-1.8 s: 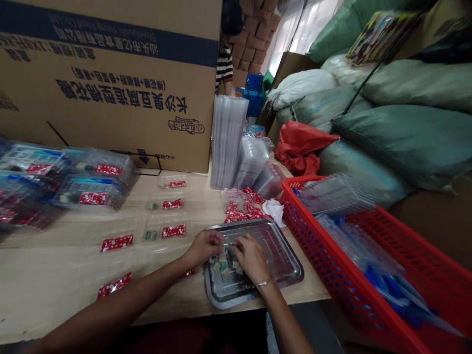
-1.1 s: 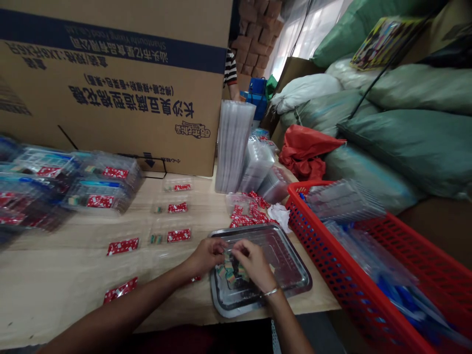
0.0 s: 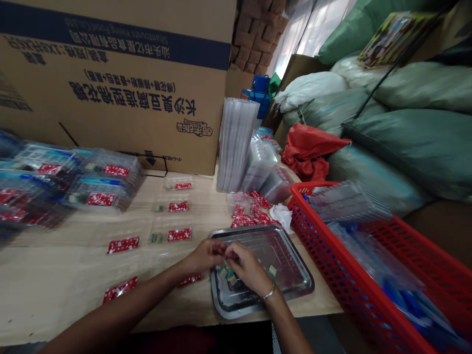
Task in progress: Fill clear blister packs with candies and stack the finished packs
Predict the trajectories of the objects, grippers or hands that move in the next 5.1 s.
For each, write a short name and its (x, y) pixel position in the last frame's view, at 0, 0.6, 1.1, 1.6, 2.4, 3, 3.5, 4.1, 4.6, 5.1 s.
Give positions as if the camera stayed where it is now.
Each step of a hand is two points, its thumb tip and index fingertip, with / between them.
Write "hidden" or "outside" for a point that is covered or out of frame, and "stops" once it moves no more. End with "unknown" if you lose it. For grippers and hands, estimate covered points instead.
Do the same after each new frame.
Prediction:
small green candy packets: (224, 253) (219, 251) (223, 256) (217, 251) (211, 257) (150, 263) (83, 256) (98, 249) (102, 245) (102, 245)
left hand: (226, 263)/(229, 259) (216, 256)/(220, 250) (225, 261)/(225, 256) (217, 258)/(218, 250) (213, 261)/(216, 262) (147, 273)/(150, 249) (76, 268)/(80, 256) (94, 250)/(96, 257) (182, 248)/(184, 253) (229, 265)/(236, 267)
right hand: (230, 259)/(226, 260) (230, 266)/(225, 270) (228, 260)/(226, 262) (227, 269)/(222, 271) (215, 261)/(209, 266) (164, 267)/(160, 268) (93, 252)/(86, 257) (113, 245)/(106, 244) (262, 252)/(259, 252) (252, 254)/(249, 253)

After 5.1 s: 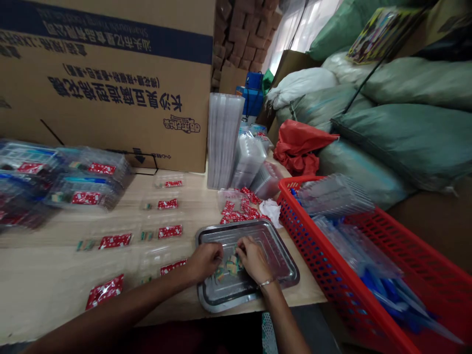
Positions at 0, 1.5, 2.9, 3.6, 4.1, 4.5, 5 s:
small green candy packets: hidden (219, 241) (215, 247) (211, 247) (187, 253) (131, 267) (15, 320)
left hand: (215, 261)/(222, 262) (225, 245)/(222, 243) (219, 247)/(216, 242) (218, 248)/(216, 242) (196, 253)/(196, 250) (149, 270)/(152, 264) (41, 301)/(41, 286)
right hand: (240, 250)/(236, 248) (224, 242)/(223, 244) (220, 248)/(220, 250) (260, 265)/(261, 269) (195, 252)/(199, 257) (150, 267)/(155, 260) (58, 318)/(47, 325)

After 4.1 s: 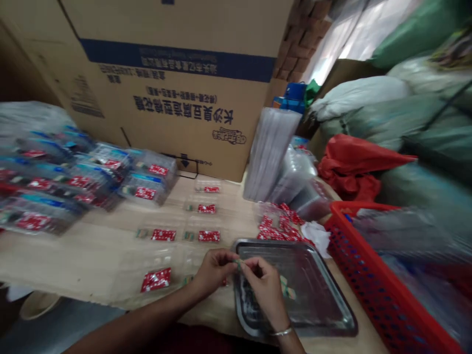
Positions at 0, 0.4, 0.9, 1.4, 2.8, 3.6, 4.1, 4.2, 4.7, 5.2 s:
clear blister pack with red sachet: (153, 278) (153, 278) (153, 278) (153, 278) (153, 278) (145, 282) (139, 276) (148, 254) (162, 237) (158, 241)
clear blister pack with red sachet: (205, 279) (205, 279) (205, 279) (205, 279) hidden (201, 285) (200, 237) stops
small green candy packets: (239, 264) (187, 263) (103, 284) (115, 273) (130, 273) hidden hidden hidden hidden hidden
left hand: (242, 265)/(239, 260) (197, 269)/(198, 264) (114, 273)/(113, 260) (118, 284)/(123, 273) (270, 254)/(274, 236) (134, 303)/(144, 266) (131, 291)/(136, 264) (141, 269)/(145, 243) (149, 253)/(165, 215) (150, 258)/(161, 218)
right hand: (240, 262)/(241, 269) (196, 267)/(199, 260) (122, 291)/(115, 294) (127, 282)/(124, 279) (302, 233)/(293, 227) (205, 308)/(196, 257) (200, 252)/(195, 216) (199, 253)/(195, 215) (207, 254)/(199, 217) (202, 255)/(196, 216)

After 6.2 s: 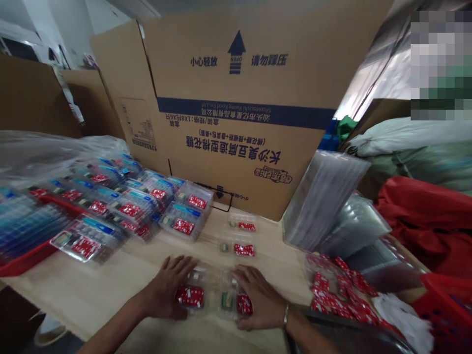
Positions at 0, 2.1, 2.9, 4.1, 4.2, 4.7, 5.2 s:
clear blister pack with red sachet: (190, 296) hidden (188, 318) (179, 316) (179, 316) (179, 316) (187, 308)
clear blister pack with red sachet: (242, 304) hidden hidden (237, 322) (243, 331) (257, 343) hidden
clear blister pack with red sachet: (241, 250) (241, 250) (240, 277) (248, 276) (248, 276) (248, 270) (253, 335)
clear blister pack with red sachet: (244, 226) (253, 236) (240, 272) (248, 272) (248, 272) (248, 267) (253, 329)
right hand: (244, 332)/(231, 275) (249, 240)/(252, 223) (239, 294)/(239, 250) (237, 350)/(236, 276) (246, 337)/(241, 275) (248, 279)/(248, 246) (256, 348)/(253, 297)

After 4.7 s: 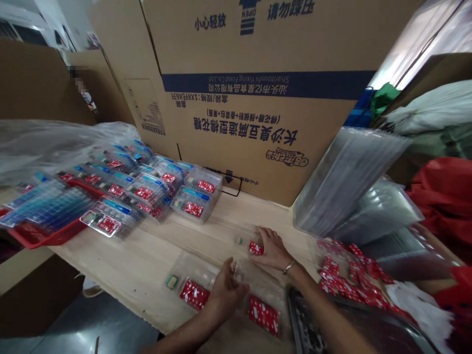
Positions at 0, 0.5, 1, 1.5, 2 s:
clear blister pack with red sachet: (190, 290) (196, 280) (174, 238) stops
clear blister pack with red sachet: (254, 250) (258, 305) hidden hidden hidden
clear blister pack with red sachet: (254, 247) (257, 300) (248, 300) (247, 299) (217, 298)
small green candy packets: (172, 282) (175, 280) (160, 232) stops
left hand: (248, 286)/(240, 262) (217, 296)/(217, 273) (187, 252)/(192, 239) (235, 298)/(229, 285) (195, 288)/(199, 269)
right hand: (254, 258)/(255, 228) (260, 315)/(258, 274) (263, 315)/(246, 271) (268, 301)/(248, 268) (233, 318)/(222, 272)

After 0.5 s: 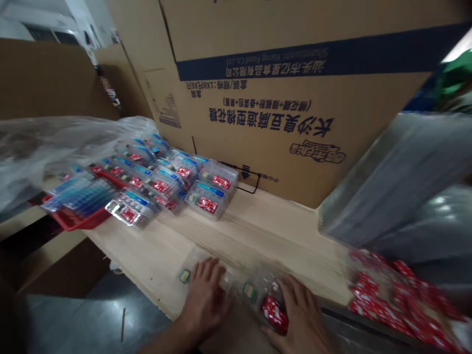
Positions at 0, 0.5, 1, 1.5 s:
clear blister pack with red sachet: (206, 280) (187, 233) stops
clear blister pack with red sachet: (271, 308) (260, 304) (259, 304) (227, 300)
small green candy packets: (185, 276) (173, 225) stops
left hand: (227, 296)/(228, 273) (199, 247)/(204, 234) (247, 302)/(241, 287) (205, 286)/(210, 266)
right hand: (273, 323)/(273, 279) (276, 322)/(260, 274) (283, 308)/(262, 270) (244, 320)/(234, 271)

